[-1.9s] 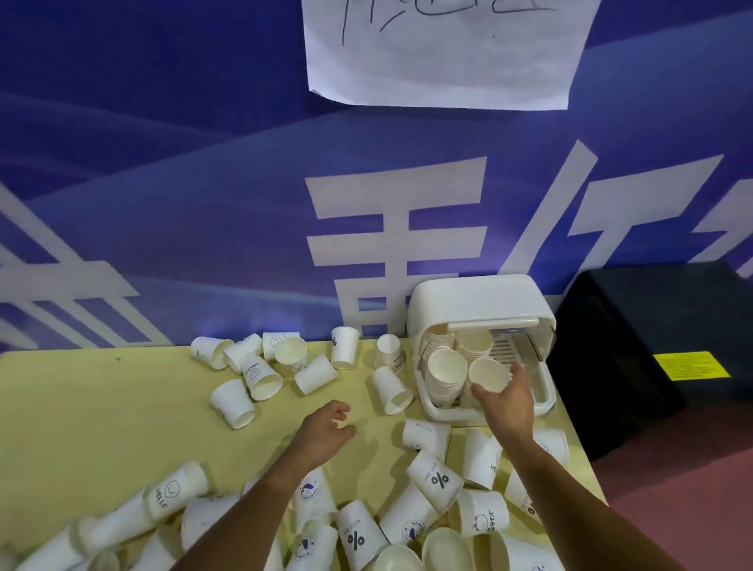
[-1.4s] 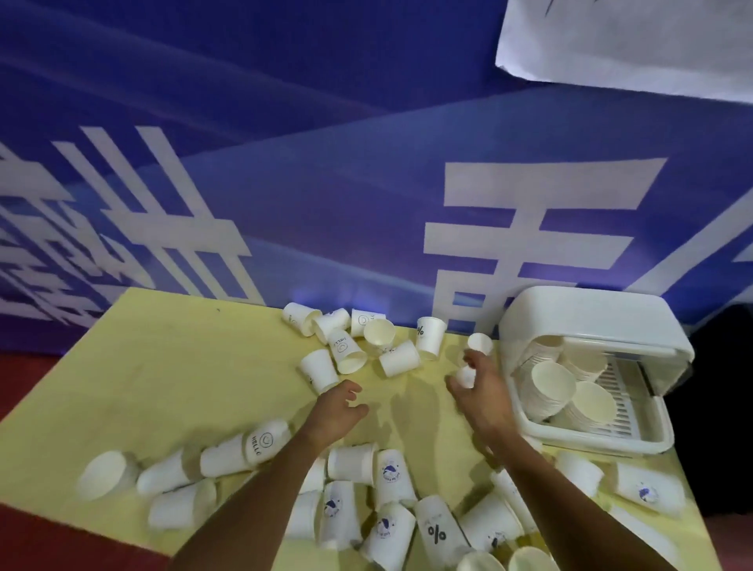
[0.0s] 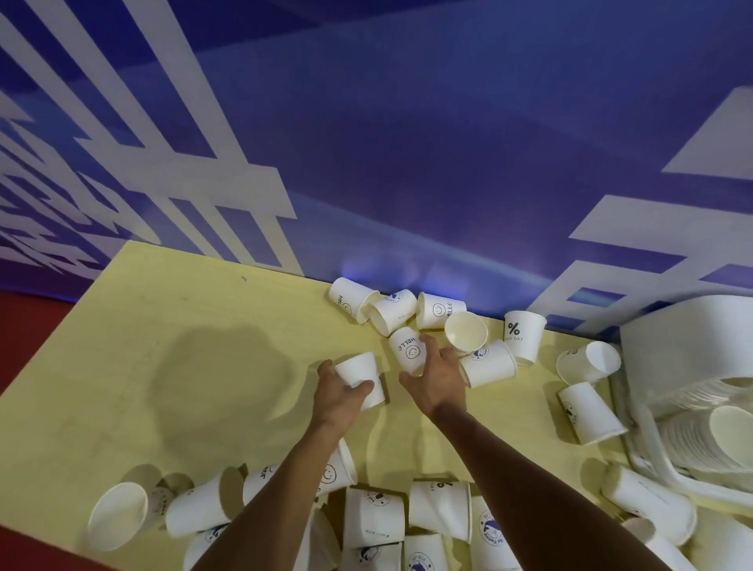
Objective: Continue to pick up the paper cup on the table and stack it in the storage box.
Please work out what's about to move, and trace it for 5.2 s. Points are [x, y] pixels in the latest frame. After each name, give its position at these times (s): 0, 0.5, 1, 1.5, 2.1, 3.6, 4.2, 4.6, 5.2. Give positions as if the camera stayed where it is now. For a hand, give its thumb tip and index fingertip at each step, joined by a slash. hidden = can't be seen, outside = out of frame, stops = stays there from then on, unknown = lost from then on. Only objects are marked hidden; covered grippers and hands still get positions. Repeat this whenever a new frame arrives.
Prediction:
white paper cup: [361, 379] [409, 388] [625, 416] [725, 463] [674, 476] outside stops
white HELLO smiley paper cup: [408, 350] [486, 391] [752, 455] outside outside hidden hidden hidden hidden
left hand: [369, 383]/[329, 361] [426, 401]/[393, 370] [650, 438]/[615, 387] outside/[727, 433] [706, 514]/[673, 446] [697, 515]/[662, 456] [582, 476]/[549, 425] [407, 433]/[385, 401] [361, 355]/[347, 332]
right hand: [400, 374]/[423, 339] [463, 407]/[497, 368] [724, 466]/outside outside outside outside [654, 443]/[676, 397] [489, 406]/[508, 362] [440, 350]/[465, 319]

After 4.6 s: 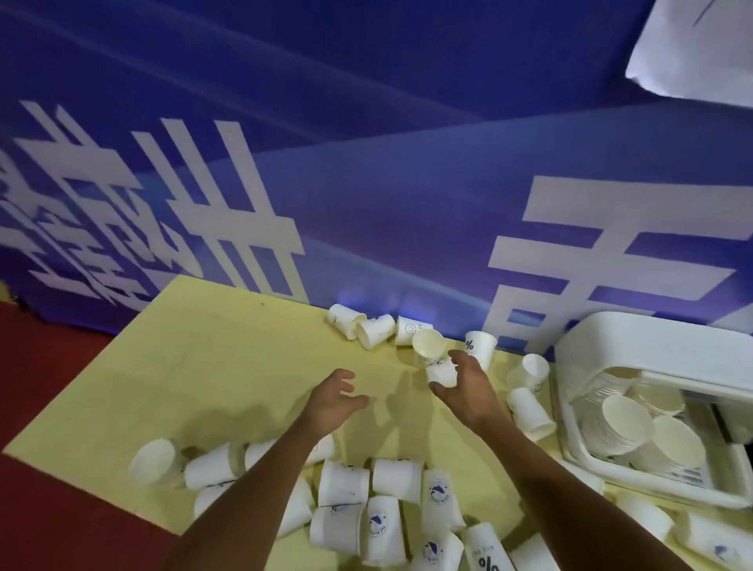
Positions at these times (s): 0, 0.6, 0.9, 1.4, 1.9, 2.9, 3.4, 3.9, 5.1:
white printed paper cup: [345, 320] [345, 320] [345, 320] [353, 325] [339, 337] [583, 432] [560, 439] [603, 437] [684, 435]
white paper cup: [428, 345] [428, 345] [428, 345] [424, 345] [424, 343] [743, 438] [696, 441] [731, 462] hidden
left hand: [370, 403]/[357, 382] [345, 354]/[336, 339] [347, 336]/[338, 313] [341, 333]/[354, 308] [338, 353]/[330, 327] [599, 461]/[577, 416] [578, 475]/[551, 429] [628, 471]/[602, 422] [555, 468]/[539, 425]
right hand: [431, 385]/[449, 356] [405, 353]/[425, 330] [404, 358]/[428, 332] [416, 360]/[431, 336] [412, 352]/[434, 327] [707, 443]/outside [671, 446]/[709, 419] [623, 440]/[640, 416] [671, 444]/[715, 420]

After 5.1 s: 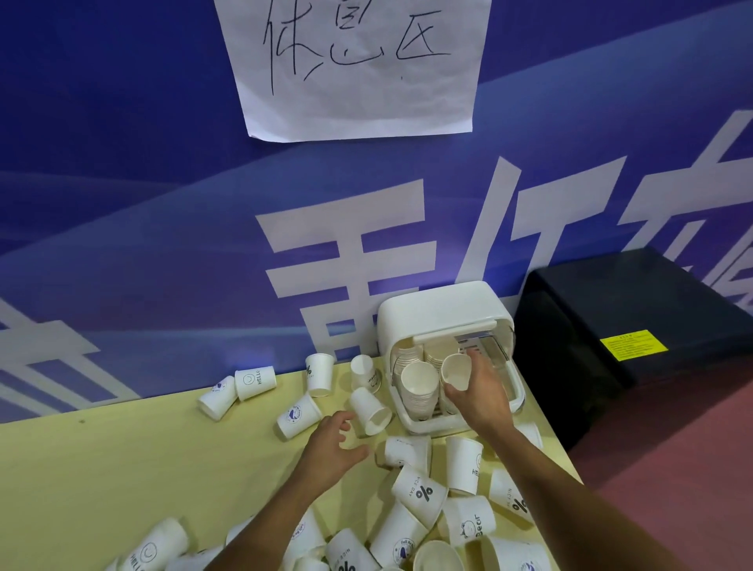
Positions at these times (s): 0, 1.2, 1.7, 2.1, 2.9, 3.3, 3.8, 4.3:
paper cup with blue logo: [299, 416] [299, 416] [301, 411] [299, 425] [364, 391] [428, 397] [448, 416] [446, 422]
white paper cup: [369, 411] [369, 411] [359, 407] [349, 409] [428, 414] [502, 386] [489, 376] [486, 382]
left hand: [370, 448]/[355, 417] [285, 449]/[271, 427] [302, 430]/[293, 407] [302, 442]/[290, 425] [372, 404]/[363, 394] [436, 421]/[418, 390] [450, 440]/[442, 404] [452, 449]/[439, 415]
right hand: [443, 385]/[466, 352] [349, 425]/[360, 400] [360, 437]/[366, 409] [350, 434]/[357, 403] [416, 425]/[430, 392] [486, 394]/[514, 368] [482, 394]/[495, 356] [487, 398]/[497, 371]

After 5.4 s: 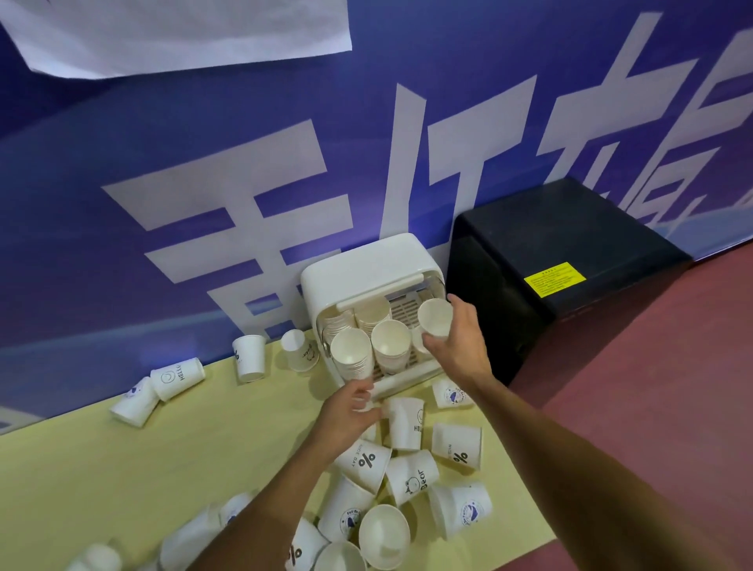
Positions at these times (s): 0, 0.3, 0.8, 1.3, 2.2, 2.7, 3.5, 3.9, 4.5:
paper cup with blue logo: [435, 319] [422, 320] [420, 330] [418, 339] [418, 339] [418, 339] [418, 339] hidden hidden
paper cup with blue logo: [135, 401] [135, 401] [135, 401] [135, 401] [137, 398] [135, 412] [247, 347] [338, 336] [347, 343]
white HELLO smiley paper cup: [178, 378] [178, 378] [178, 378] [178, 378] [166, 380] [180, 394] [280, 319] [410, 301] [426, 319]
left hand: [385, 410]/[375, 388] [357, 416]/[353, 402] [337, 412]/[336, 399] [181, 439]/[176, 430] [136, 415]/[112, 400] [137, 428]/[105, 417] [256, 356]/[237, 329] [350, 344]/[336, 315] [359, 348]/[350, 315]
right hand: [422, 334]/[447, 295] [412, 339]/[431, 301] [386, 320]/[389, 299] [230, 378]/[236, 353] [171, 396]/[168, 362] [185, 402]/[183, 375] [267, 340]/[293, 305] [395, 323]/[422, 277] [425, 341]/[441, 296]

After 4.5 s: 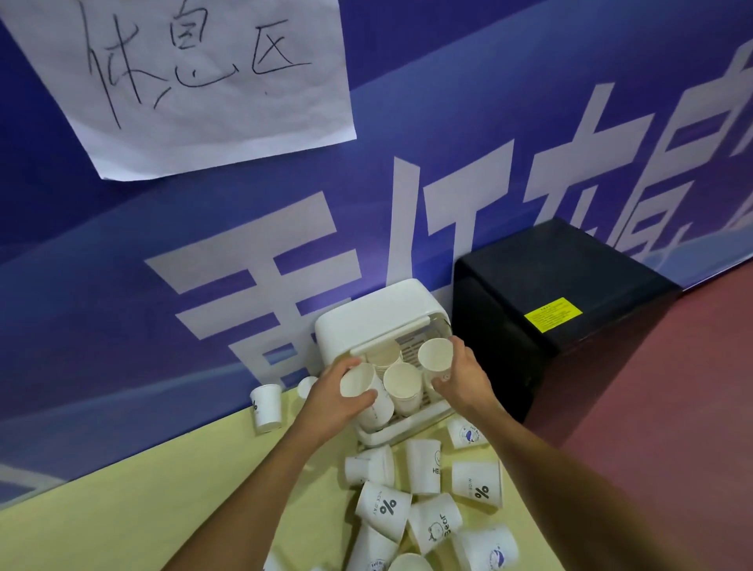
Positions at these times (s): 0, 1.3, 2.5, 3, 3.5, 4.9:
paper cup with blue logo: [362, 387] [395, 380] [431, 373] stops
white HELLO smiley paper cup: [435, 359] [439, 374] hidden hidden hidden hidden
paper cup with percent sign: [267, 406] [267, 406] [267, 406] [267, 406] [267, 405] [297, 397]
white paper cup with black print: [308, 389] [308, 389] [308, 389] [308, 389] [307, 398] [357, 389]
left hand: [375, 392]/[364, 360] [387, 396]/[364, 369] [338, 429]/[326, 411] [277, 446]/[262, 434] [270, 424]/[254, 415] [303, 415]/[273, 392]
right hand: [436, 382]/[448, 336] [392, 407]/[404, 372] [409, 371]/[423, 339] [291, 421]/[296, 388] [294, 417]/[296, 380] [352, 414]/[372, 385]

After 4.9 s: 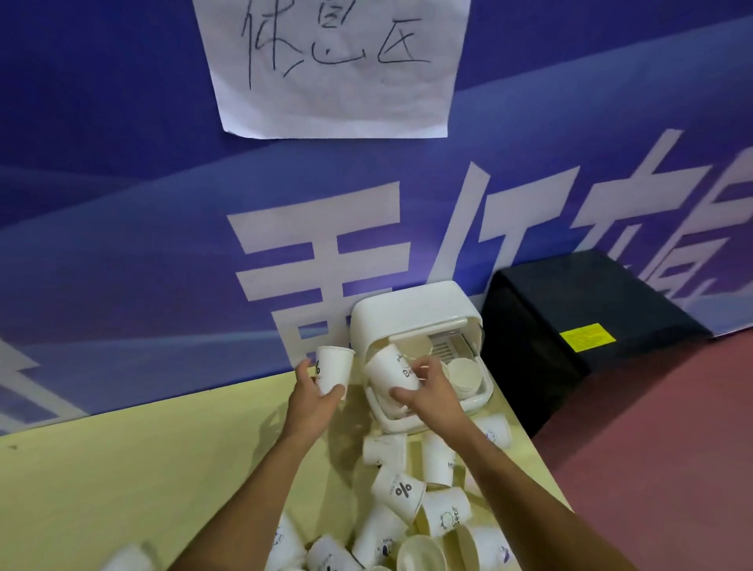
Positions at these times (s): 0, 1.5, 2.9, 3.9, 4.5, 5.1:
paper cup with percent sign: [333, 371] [375, 393] [472, 352] [464, 371] stops
white paper cup with black print: [393, 373] [466, 371] hidden hidden hidden hidden
left hand: [341, 388]/[314, 361] [384, 411]/[364, 381] [379, 442]/[372, 425] [325, 536]/[333, 507] [284, 527]/[290, 492] [248, 548]/[258, 494]
right hand: [391, 394]/[412, 370] [462, 378]/[484, 355] [462, 365]/[485, 338] [377, 489]/[378, 457] [376, 469]/[379, 443] [371, 455]/[364, 435]

